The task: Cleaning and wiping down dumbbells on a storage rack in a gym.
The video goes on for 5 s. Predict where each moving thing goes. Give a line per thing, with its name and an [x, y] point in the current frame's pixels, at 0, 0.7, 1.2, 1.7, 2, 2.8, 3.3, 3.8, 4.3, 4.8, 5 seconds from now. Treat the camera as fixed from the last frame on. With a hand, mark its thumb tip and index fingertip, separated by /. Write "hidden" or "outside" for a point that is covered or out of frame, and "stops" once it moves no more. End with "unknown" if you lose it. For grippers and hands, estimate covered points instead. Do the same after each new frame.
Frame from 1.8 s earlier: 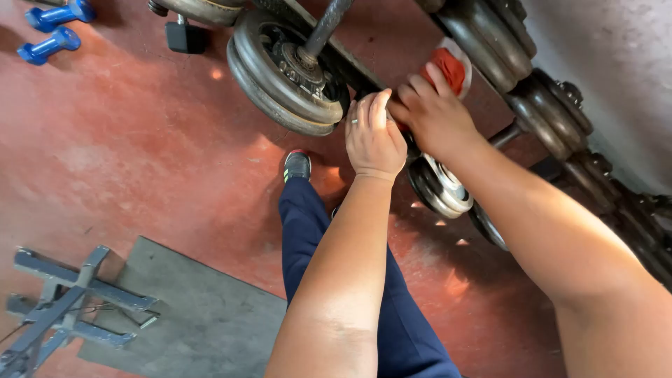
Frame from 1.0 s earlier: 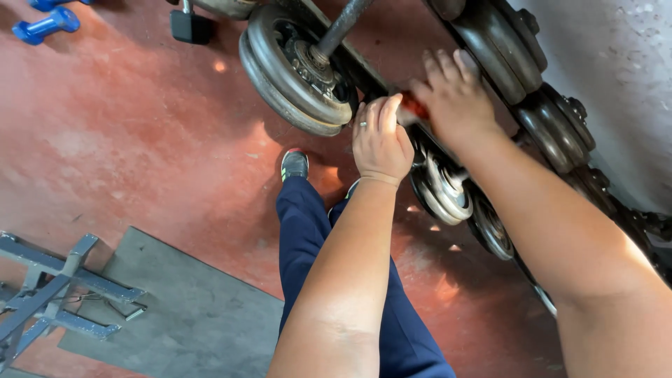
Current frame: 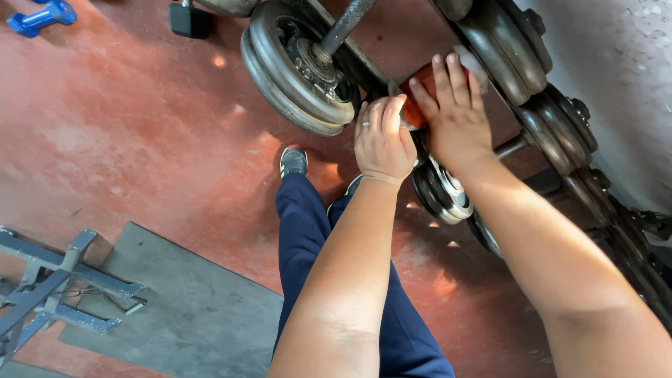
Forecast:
red and white cleaning cloth: [436, 86] [434, 106] [533, 70] [474, 49] [499, 55] [495, 53] [490, 56] [508, 80] [506, 52] [485, 41] [502, 52]
left hand: [403, 127]/[400, 93] [402, 126]/[399, 95] [399, 131]/[403, 101] [403, 136]/[406, 106] [402, 135]/[405, 105] [408, 133]/[409, 104] [401, 136]/[403, 107] [397, 139]/[403, 112] stops
right hand: [432, 120]/[417, 80] [441, 147]/[424, 115] [490, 118]/[524, 67] [470, 36]/[482, 30] [470, 84]/[483, 34] [454, 107]/[459, 66] [451, 68]/[502, 32] [548, 57]/[526, 66] [525, 42]/[513, 32] [481, 32]/[498, 10] [476, 73]/[492, 42]

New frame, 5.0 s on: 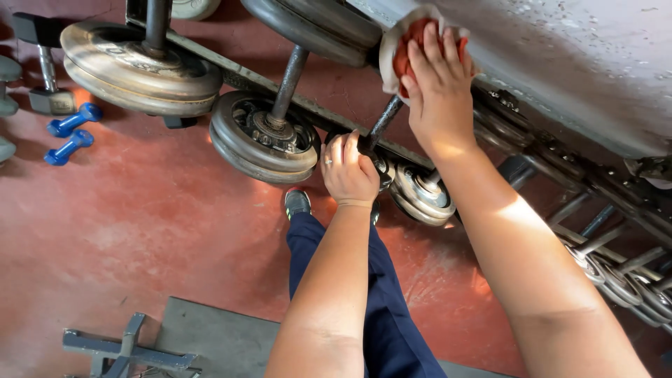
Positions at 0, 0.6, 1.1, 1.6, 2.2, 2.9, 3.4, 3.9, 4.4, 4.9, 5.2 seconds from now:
red and white cleaning cloth: [422, 50] [440, 76] [435, 99] [426, 88] [381, 120] [337, 151] [387, 175] [381, 189] [263, 142] [295, 167] [263, 128]
left hand: [362, 157]/[356, 130] [361, 156]/[356, 130] [358, 156]/[354, 132] [360, 155]/[356, 131] [357, 151]/[344, 124] [364, 213]/[351, 184] [363, 217]/[352, 187] [310, 220]/[316, 206] [277, 214]/[276, 198] [270, 204]/[267, 190] [278, 203]/[276, 190]
right hand: [406, 77]/[411, 45] [419, 109]/[430, 74] [418, 125]/[430, 97] [400, 94]/[427, 61] [379, 150]/[363, 125] [336, 159]/[339, 138] [385, 192]/[382, 173] [381, 213]/[386, 187] [266, 164]/[256, 138] [301, 198]/[291, 172] [268, 141]/[267, 125]

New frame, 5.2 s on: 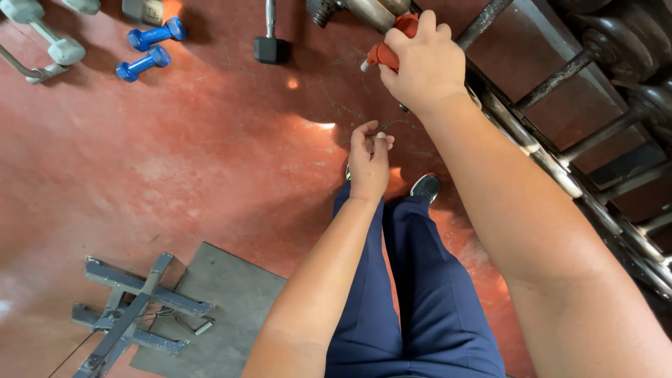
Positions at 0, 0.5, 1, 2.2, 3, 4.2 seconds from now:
red and white cleaning cloth: [393, 47] [409, 64] [410, 147] [470, 127] [439, 28] [477, 2]
left hand: [379, 138]/[377, 125] [369, 121]/[365, 105] [420, 50]/[416, 29] [401, 74]/[413, 29] [408, 60]/[420, 24] [420, 55]/[426, 11]
right hand: [392, 64]/[399, 44] [401, 93]/[402, 60] [396, 175]/[421, 145] [437, 163]/[468, 128] [437, 63]/[421, 53] outside

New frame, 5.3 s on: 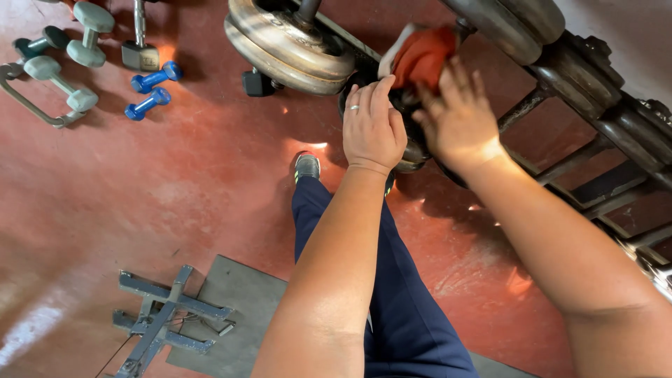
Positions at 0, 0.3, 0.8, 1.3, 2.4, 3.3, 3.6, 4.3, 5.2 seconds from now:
red and white cleaning cloth: [422, 57] [400, 80] [390, 82] [407, 105] [427, 144] outside [504, 19] outside outside
left hand: [389, 105]/[392, 74] [388, 106]/[390, 75] [390, 110]/[391, 78] [387, 107]/[390, 81] [391, 118]/[390, 90] [394, 117]/[390, 87] [396, 111]/[392, 80] stops
right hand: [413, 114]/[416, 86] [404, 127]/[406, 109] [395, 122]/[395, 112] [414, 123]/[397, 124] [433, 174]/[431, 148] outside [488, 59]/[501, 2] [441, 4]/outside [457, 17]/outside

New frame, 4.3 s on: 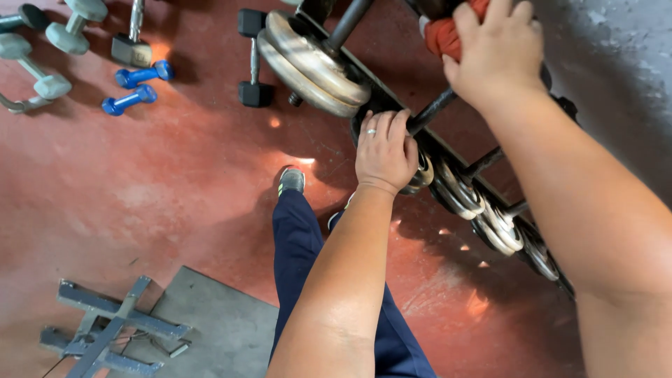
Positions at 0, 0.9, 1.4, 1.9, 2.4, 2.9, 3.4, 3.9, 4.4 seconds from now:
red and white cleaning cloth: [457, 31] [470, 38] [551, 128] [522, 107] [518, 100] [510, 103] [461, 153] [491, 128] [523, 111]
left hand: [406, 137]/[407, 109] [405, 137]/[407, 111] [404, 144]/[407, 120] [397, 148]/[403, 129] [398, 153]/[405, 133] [399, 152]/[404, 134] [392, 154]/[399, 137] [401, 156]/[400, 136] [402, 148]/[407, 128]
right hand: [454, 54]/[470, 12] [467, 67]/[475, 11] [536, 135]/[595, 128] [527, 119]/[546, 95] [555, 109]/[543, 81] [544, 109]/[543, 87] [481, 152]/[484, 148] [510, 146]/[494, 122] unknown

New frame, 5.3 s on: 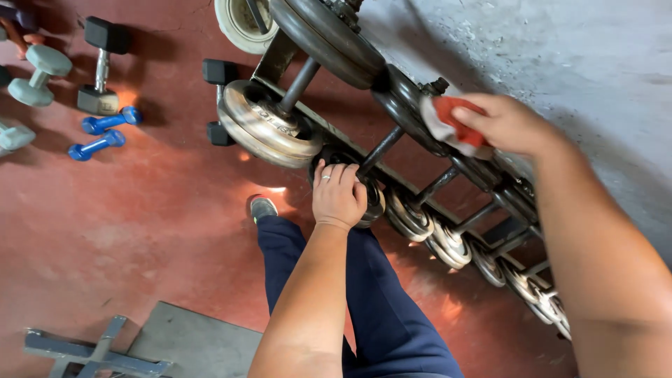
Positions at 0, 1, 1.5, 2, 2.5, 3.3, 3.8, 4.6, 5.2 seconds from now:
red and white cleaning cloth: [458, 124] [428, 79] [430, 77] [467, 92] [390, 99] [367, 149] [338, 158] [361, 165] [413, 180]
left hand: [356, 181]/[357, 166] [356, 177]/[357, 167] [357, 177]/[358, 167] [357, 179]/[358, 167] [356, 177]/[357, 167] [334, 173]/[330, 149] [302, 217]/[299, 206] [298, 225]/[300, 219] [314, 202]/[306, 186]
right hand: [456, 109]/[448, 100] [426, 84]/[424, 70] [420, 73]/[428, 76] [462, 101]/[468, 105] [386, 104]/[404, 71] [363, 159]/[360, 148] [315, 175]/[302, 168] [339, 178]/[336, 166] [430, 173]/[428, 159]

